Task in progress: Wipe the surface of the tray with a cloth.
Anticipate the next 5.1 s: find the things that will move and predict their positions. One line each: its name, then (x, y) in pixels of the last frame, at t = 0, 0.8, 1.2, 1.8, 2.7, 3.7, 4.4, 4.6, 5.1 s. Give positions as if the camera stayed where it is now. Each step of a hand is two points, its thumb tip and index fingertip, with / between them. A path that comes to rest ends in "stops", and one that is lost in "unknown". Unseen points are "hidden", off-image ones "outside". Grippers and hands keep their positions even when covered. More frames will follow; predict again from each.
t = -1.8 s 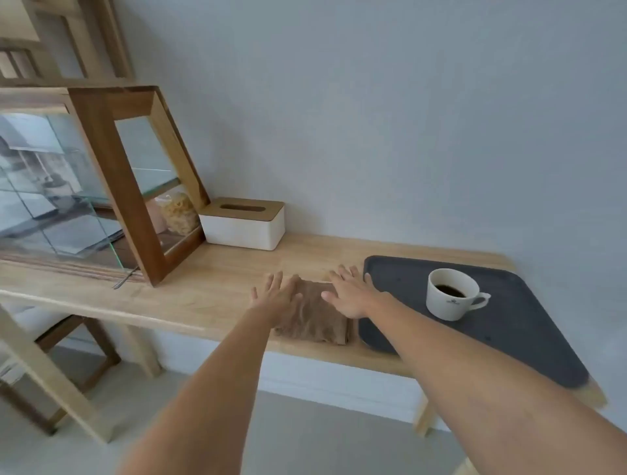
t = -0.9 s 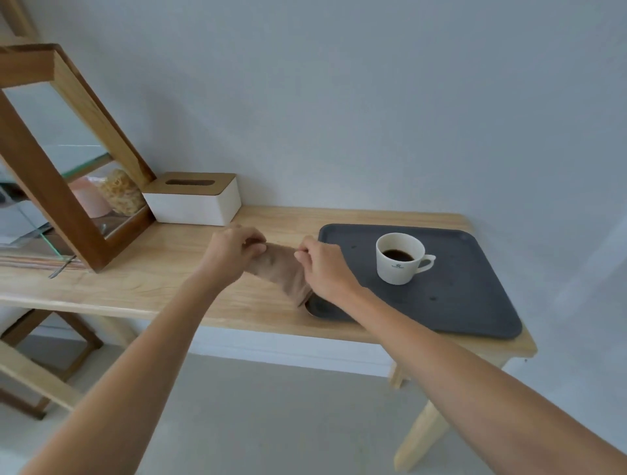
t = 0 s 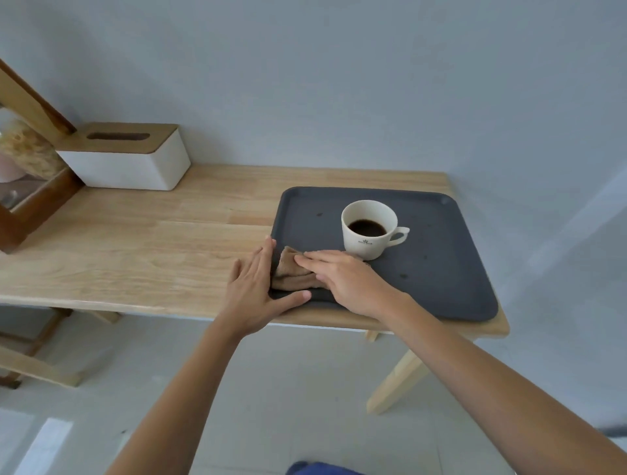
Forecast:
brown cloth: (297, 272) (395, 280) (386, 287) (411, 214) (411, 215) (447, 267) stops
white coffee cup: (368, 229) (368, 229) (368, 229) (368, 229) (368, 229) (368, 229) (421, 196) (432, 196) (432, 196)
left hand: (307, 292)/(270, 235) (309, 294)/(271, 236) (330, 287)/(279, 239) (330, 289)/(284, 237) (330, 288)/(283, 238) (344, 235)/(326, 211) (406, 192)/(405, 180) (420, 192)/(417, 181) (321, 237)/(293, 207)
right hand: (320, 273)/(298, 254) (417, 284)/(399, 265) (404, 289)/(382, 275) (427, 219)/(411, 211) (426, 223)/(417, 212) (412, 221)/(401, 227) (458, 194)/(446, 189) (468, 195)/(457, 191) (431, 264)/(428, 239)

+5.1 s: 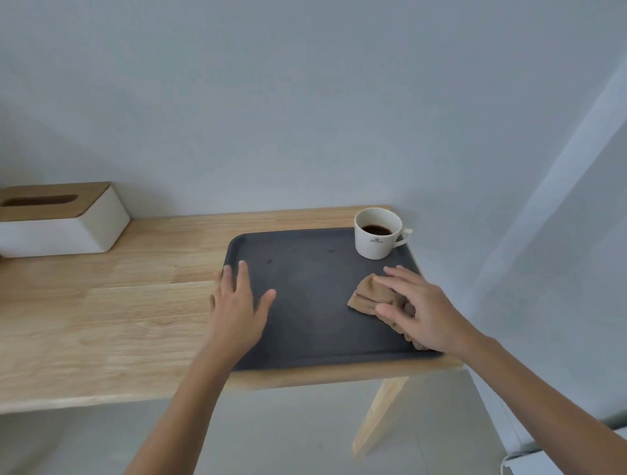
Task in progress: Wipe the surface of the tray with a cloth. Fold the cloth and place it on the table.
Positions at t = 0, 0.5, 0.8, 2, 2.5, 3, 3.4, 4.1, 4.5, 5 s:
brown cloth: (377, 299) (326, 263) (257, 255) (253, 257) (290, 293) (259, 286) (345, 275) (369, 315) (371, 310) (243, 266)
left hand: (269, 289)/(238, 260) (254, 318)/(216, 290) (252, 316)/(215, 289) (237, 315)/(213, 289) (236, 316)/(213, 291) (229, 318)/(212, 293) (230, 317)/(213, 292) (285, 304)/(279, 281) (327, 300)/(324, 301) (194, 229)/(201, 222)
right hand: (380, 305)/(375, 277) (338, 271)/(332, 262) (274, 258)/(270, 248) (266, 258)/(249, 256) (303, 307)/(294, 283) (272, 290)/(254, 276) (359, 280)/(342, 267) (354, 284)/(354, 274) (350, 293)/(345, 273) (281, 254)/(286, 248)

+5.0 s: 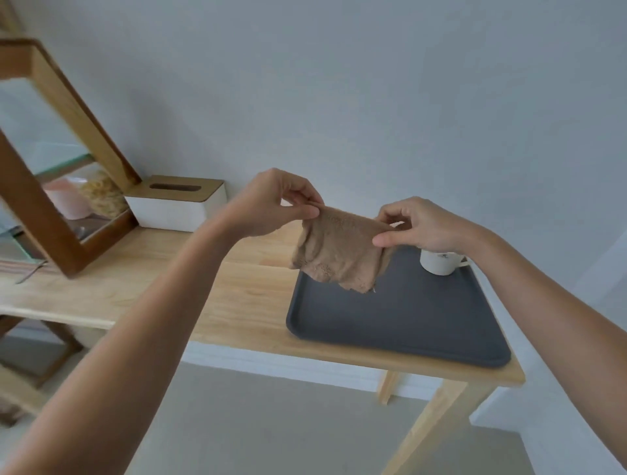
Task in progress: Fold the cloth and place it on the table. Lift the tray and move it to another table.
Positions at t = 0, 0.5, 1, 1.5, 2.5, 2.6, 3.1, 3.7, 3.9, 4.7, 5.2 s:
brown cloth: (341, 249) (255, 225) (249, 291) (249, 297) (241, 296) (241, 296) (241, 296) (241, 296) (241, 296) (241, 296) hidden
white coffee cup: (441, 261) (441, 261) (441, 261) (441, 261) (438, 252) (430, 254) (379, 262) outside stops
dark gray tray: (397, 304) (397, 304) (397, 304) (397, 304) (397, 304) (397, 304) (397, 304) (397, 304) (397, 304) (451, 327) outside
left hand: (317, 212)/(322, 208) (214, 222)/(215, 212) (235, 305)/(242, 269) (229, 315)/(239, 280) (412, 224)/(429, 238) (402, 226)/(420, 241) (346, 242)/(362, 255) (325, 260)/(316, 253) (316, 277)/(306, 258) (353, 284)/(365, 264) (512, 322)/(530, 301)
right hand: (374, 243)/(377, 240) (280, 228)/(276, 223) (252, 317)/(272, 277) (258, 319)/(275, 292) (474, 252)/(455, 252) (466, 250)/(447, 256) (412, 248)/(393, 248) (453, 283)/(450, 269) (479, 302)/(486, 294) (582, 369)/(562, 359) outside

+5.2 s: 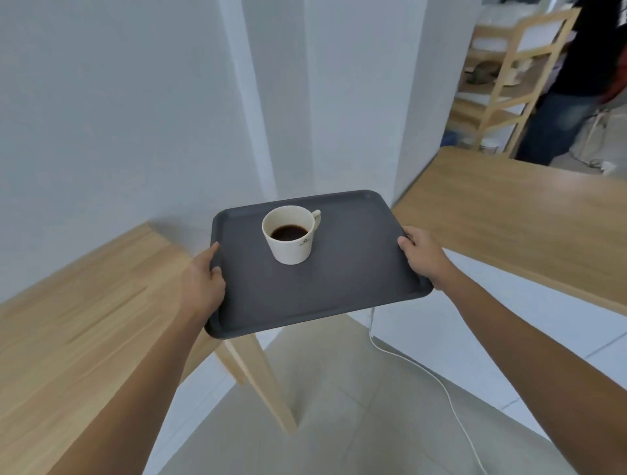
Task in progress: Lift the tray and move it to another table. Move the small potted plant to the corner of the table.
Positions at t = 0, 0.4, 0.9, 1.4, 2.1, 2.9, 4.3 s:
white coffee cup: (289, 235) (289, 235) (289, 235) (289, 235) (289, 235) (289, 235) (575, 228)
dark gray tray: (313, 261) (438, 238) (520, 234) (551, 246) (554, 254) (548, 260) (533, 263)
left hand: (212, 269)/(214, 242) (349, 226)/(354, 206) (446, 202)/(454, 188) (485, 206)/(494, 196) (494, 215)/(501, 205) (490, 218)/(498, 206) (562, 211)/(568, 211)
right hand: (404, 238)/(388, 239) (545, 231)/(527, 219) outside outside outside outside (618, 238)/(607, 232)

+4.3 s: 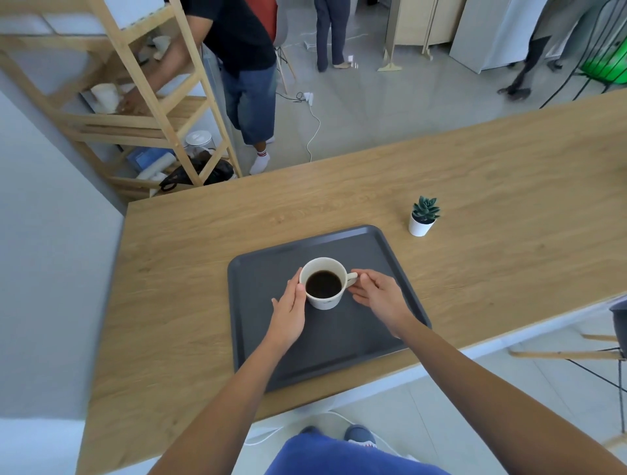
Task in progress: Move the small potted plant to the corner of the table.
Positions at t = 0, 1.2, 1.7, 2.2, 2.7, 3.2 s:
small potted succulent: (423, 217) (423, 217) (423, 217) (417, 210) (288, 178) (150, 208)
left hand: (299, 283)/(304, 267) (279, 340)/(261, 321) (408, 220)/(404, 206) (406, 204)/(409, 207) (272, 176)/(283, 174) (131, 208)/(146, 205)
right hand: (363, 278)/(350, 273) (416, 308)/(403, 286) (450, 235)/(443, 227) (437, 216)/(428, 210) (306, 175)/(296, 174) (164, 201)/(161, 204)

